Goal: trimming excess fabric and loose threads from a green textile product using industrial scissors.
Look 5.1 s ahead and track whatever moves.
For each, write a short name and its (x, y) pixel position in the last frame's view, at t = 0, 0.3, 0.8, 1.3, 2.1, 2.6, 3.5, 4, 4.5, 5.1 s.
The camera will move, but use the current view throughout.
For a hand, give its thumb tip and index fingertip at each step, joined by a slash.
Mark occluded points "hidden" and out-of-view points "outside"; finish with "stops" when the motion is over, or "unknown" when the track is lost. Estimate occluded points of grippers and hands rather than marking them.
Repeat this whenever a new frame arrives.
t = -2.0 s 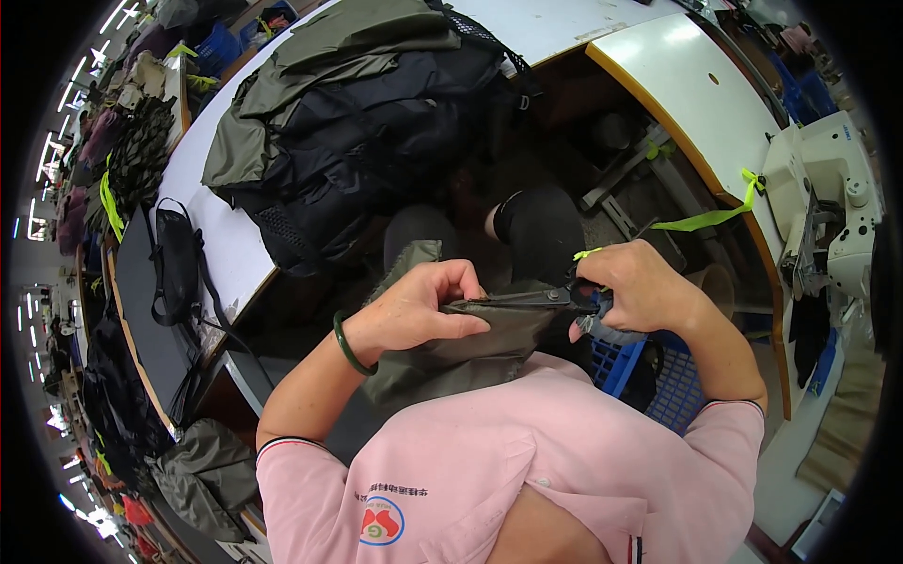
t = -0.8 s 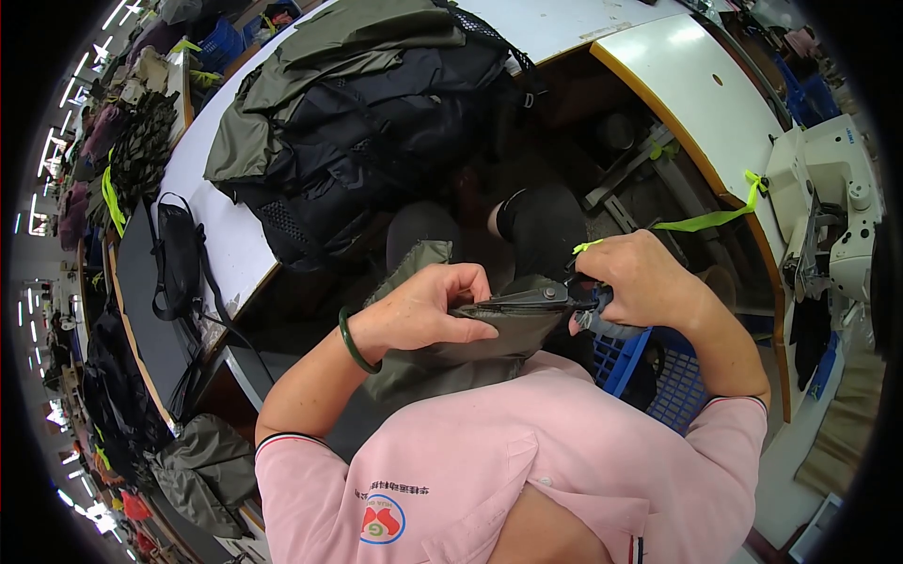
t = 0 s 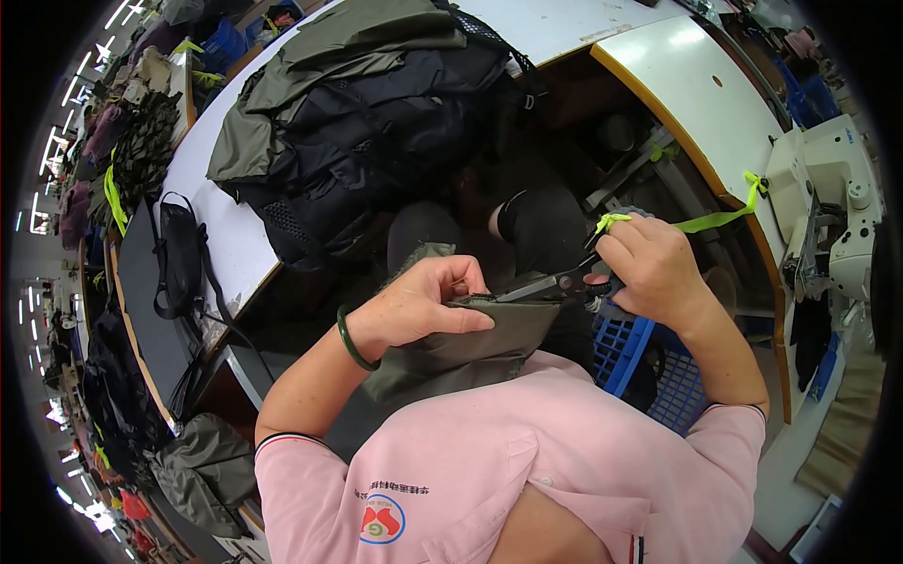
large scissors with neon ribbon: (571, 279) (582, 257) (595, 279) (580, 313) (586, 332) (597, 327) (599, 330) (606, 325) (618, 312) (588, 288)
olive green fabric bag piece: (463, 343) (463, 344) (462, 308) (464, 304) (474, 320) (481, 329) (466, 328) (470, 327) (480, 324) (483, 342)
left hand: (490, 327)/(479, 306) (490, 330)/(475, 309) (444, 304)/(445, 316) (454, 328)/(450, 333) (429, 327)/(436, 317) (473, 319)/(483, 301) (459, 227)/(462, 224) (445, 276)/(451, 272) (434, 316)/(433, 320) (456, 311)/(437, 307)
right hand: (599, 271)/(613, 256) (594, 286)/(615, 257) (564, 315)/(580, 292) (561, 331)/(568, 305) (581, 352)/(580, 330) (591, 345)/(591, 321) (594, 349)/(598, 327) (609, 341)/(605, 321) (616, 325)/(618, 306) (594, 309)/(605, 286)

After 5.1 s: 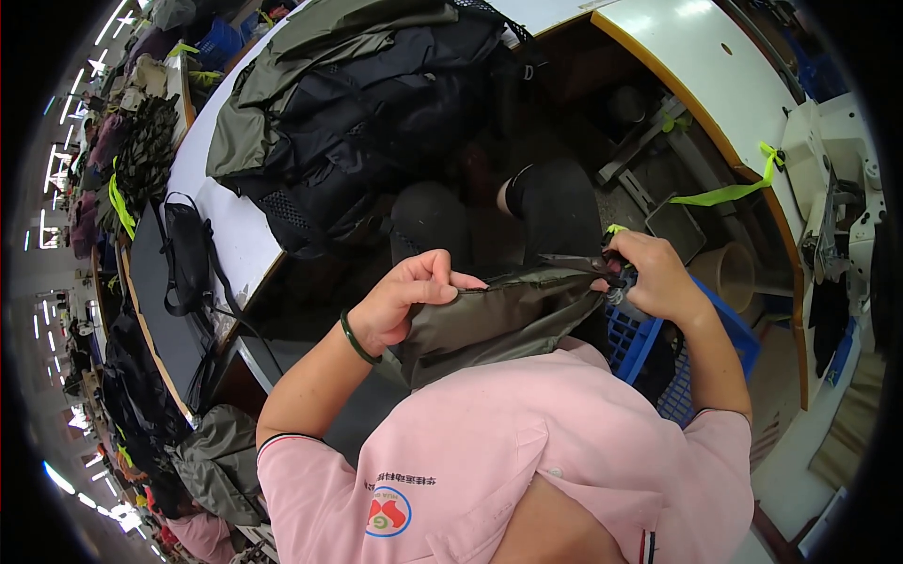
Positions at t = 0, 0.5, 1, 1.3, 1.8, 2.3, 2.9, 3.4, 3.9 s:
large scissors with neon ribbon: (598, 265) (558, 266) (563, 253) (539, 259) (556, 264) (547, 282) (543, 285) (551, 282) (565, 301)
left hand: (457, 292)/(437, 289) (456, 285)/(442, 281) (467, 287)/(450, 285) (487, 295)/(484, 282) (478, 302)/(464, 279) (483, 308)/(456, 285) (483, 310)/(454, 287) (486, 310)/(458, 289) (454, 303)/(437, 318)
right hand: (604, 287)/(616, 262) (588, 258)/(593, 240) (571, 274)/(585, 243) (521, 295)/(530, 272) (542, 296)/(560, 264) (557, 322)/(581, 276) (550, 326)/(577, 283) (548, 312)/(569, 283) (557, 322)/(571, 297)

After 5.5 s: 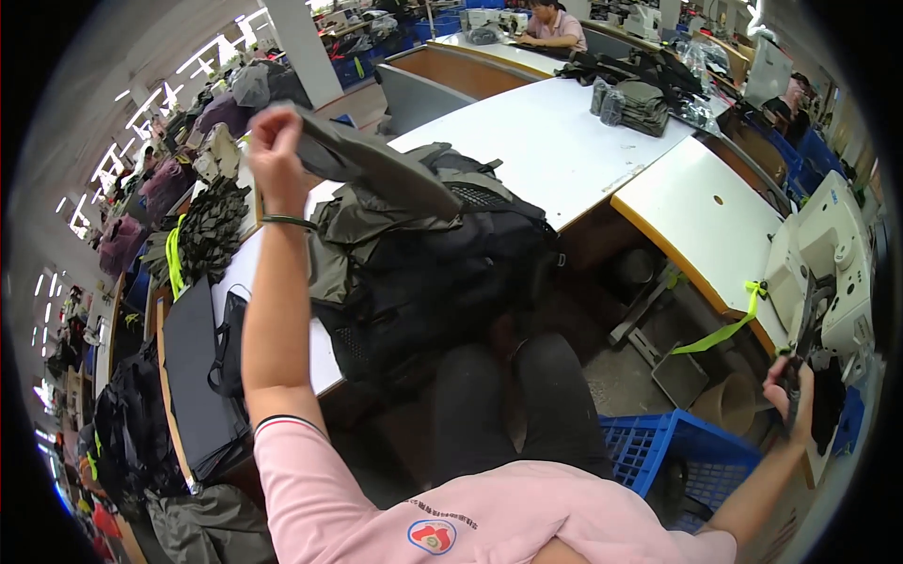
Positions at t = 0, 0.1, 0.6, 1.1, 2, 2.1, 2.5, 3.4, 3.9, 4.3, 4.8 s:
large scissors with neon ribbon: (794, 361) (769, 350) (684, 349) (581, 398) (621, 358) (633, 349) (593, 379) (629, 377) (628, 402) (628, 400) (656, 377)
olive green fabric bag piece: (370, 164) (318, 180) (497, 406) (529, 443) (535, 447) (538, 450) (541, 456) (541, 452) stops
left hand: (298, 128)/(293, 122) (240, 96)/(234, 80) (605, 477)/(624, 468) (520, 431)/(524, 410) (529, 401)/(526, 400) (532, 404)/(528, 404) (553, 426)/(552, 414) (551, 435)/(564, 412) stops
right hand: (773, 395)/(784, 367) (745, 376)/(755, 345) (643, 379)/(653, 366) (563, 413)/(578, 394) (590, 381)/(603, 370) (603, 370)/(615, 361) (575, 413)/(582, 398) (601, 393)/(615, 372) (653, 390)/(661, 387) (659, 389)/(662, 385) (659, 382)/(669, 374)

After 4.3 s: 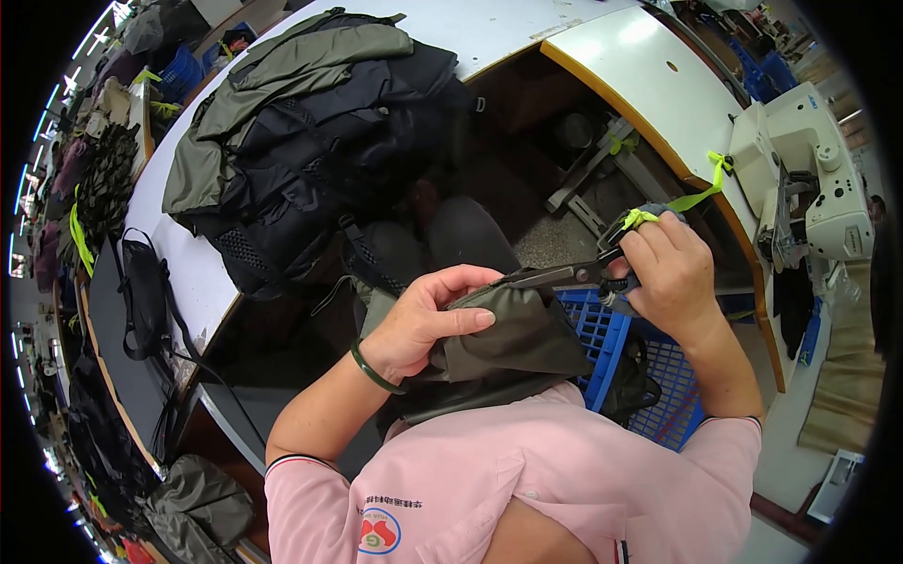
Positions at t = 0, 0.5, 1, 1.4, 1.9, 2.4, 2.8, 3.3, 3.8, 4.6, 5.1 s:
large scissors with neon ribbon: (588, 272) (624, 242) (582, 293) (597, 292) (596, 298) (488, 322) (583, 281) (569, 277) (586, 278) (606, 267) (598, 270)
olive green fabric bag piece: (483, 347) (485, 348) (475, 322) (476, 331) (474, 335) (479, 361) (498, 328) (479, 353) (483, 350) stops
left hand: (493, 321)/(502, 282) (495, 324)/(507, 283) (457, 317)/(468, 321) (484, 332)/(485, 335) (488, 334)/(487, 338) (472, 338)/(459, 326) (455, 315)/(460, 304) (481, 333)/(475, 325) (472, 319)/(469, 309) (463, 306)/(461, 302) (464, 308)/(464, 306)
right hand: (629, 258)/(635, 252) (629, 249)/(643, 239) (573, 308)/(580, 280) (635, 287)/(646, 263) (634, 286)/(641, 269) (539, 330)/(536, 313) (568, 316)/(573, 296) (560, 321)/(569, 306) (600, 308)/(622, 267) (621, 272)/(629, 247) (622, 272)/(631, 249)

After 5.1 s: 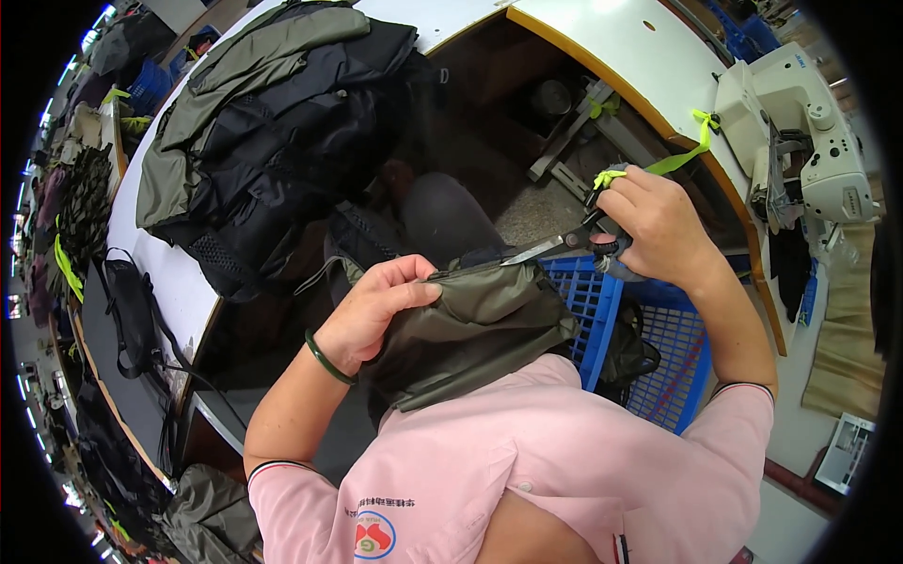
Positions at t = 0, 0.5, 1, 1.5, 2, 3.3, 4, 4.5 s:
large scissors with neon ribbon: (578, 237) (576, 239) (575, 242) (584, 227) (538, 271) (544, 298) stops
olive green fabric bag piece: (463, 329) (460, 332) (461, 332) (463, 329) (457, 336) (442, 304) stops
left hand: (437, 289)/(437, 286) (437, 287)/(435, 286) (436, 287)/(432, 285) (441, 290)/(434, 286) (468, 310)/(458, 301) (450, 333)/(435, 339) (457, 340)/(443, 345) (454, 345)/(439, 347)
right hand: (606, 237)/(614, 212) (606, 226)/(617, 217) (601, 248)/(610, 222) (594, 256)/(614, 222) (564, 305)/(583, 253) (565, 331)/(578, 280) (590, 276)/(589, 261) (588, 278)/(589, 263)

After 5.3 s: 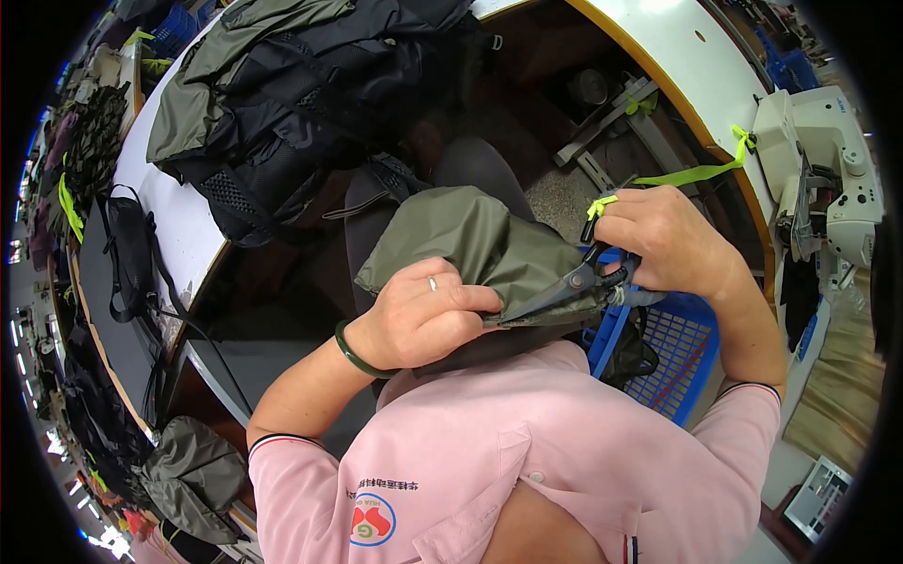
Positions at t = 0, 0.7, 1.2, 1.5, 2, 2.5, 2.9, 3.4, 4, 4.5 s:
large scissors with neon ribbon: (583, 278) (613, 260) (571, 282) (595, 271) (602, 278) (602, 260) (578, 258) stops
olive green fabric bag piece: (476, 276) (483, 277) (478, 278) (479, 274) (481, 268) (496, 297) (488, 307) stops
left hand: (482, 326)/(469, 326) (480, 322)/(467, 322) (479, 278)/(478, 262) (429, 278)/(434, 253) (421, 303)/(425, 322) (471, 332)/(471, 299) (461, 304)/(476, 277) (470, 301)/(486, 274) (480, 305)/(494, 277) (482, 299)/(494, 273)
right hand: (624, 257)/(619, 243) (613, 272)/(618, 245) (557, 309)/(562, 277) (576, 304)/(583, 272) (589, 301)/(595, 274) (588, 289)/(593, 264) (588, 292)/(606, 250) (592, 303)/(612, 255) (595, 295)/(620, 259) (602, 270)/(617, 242)

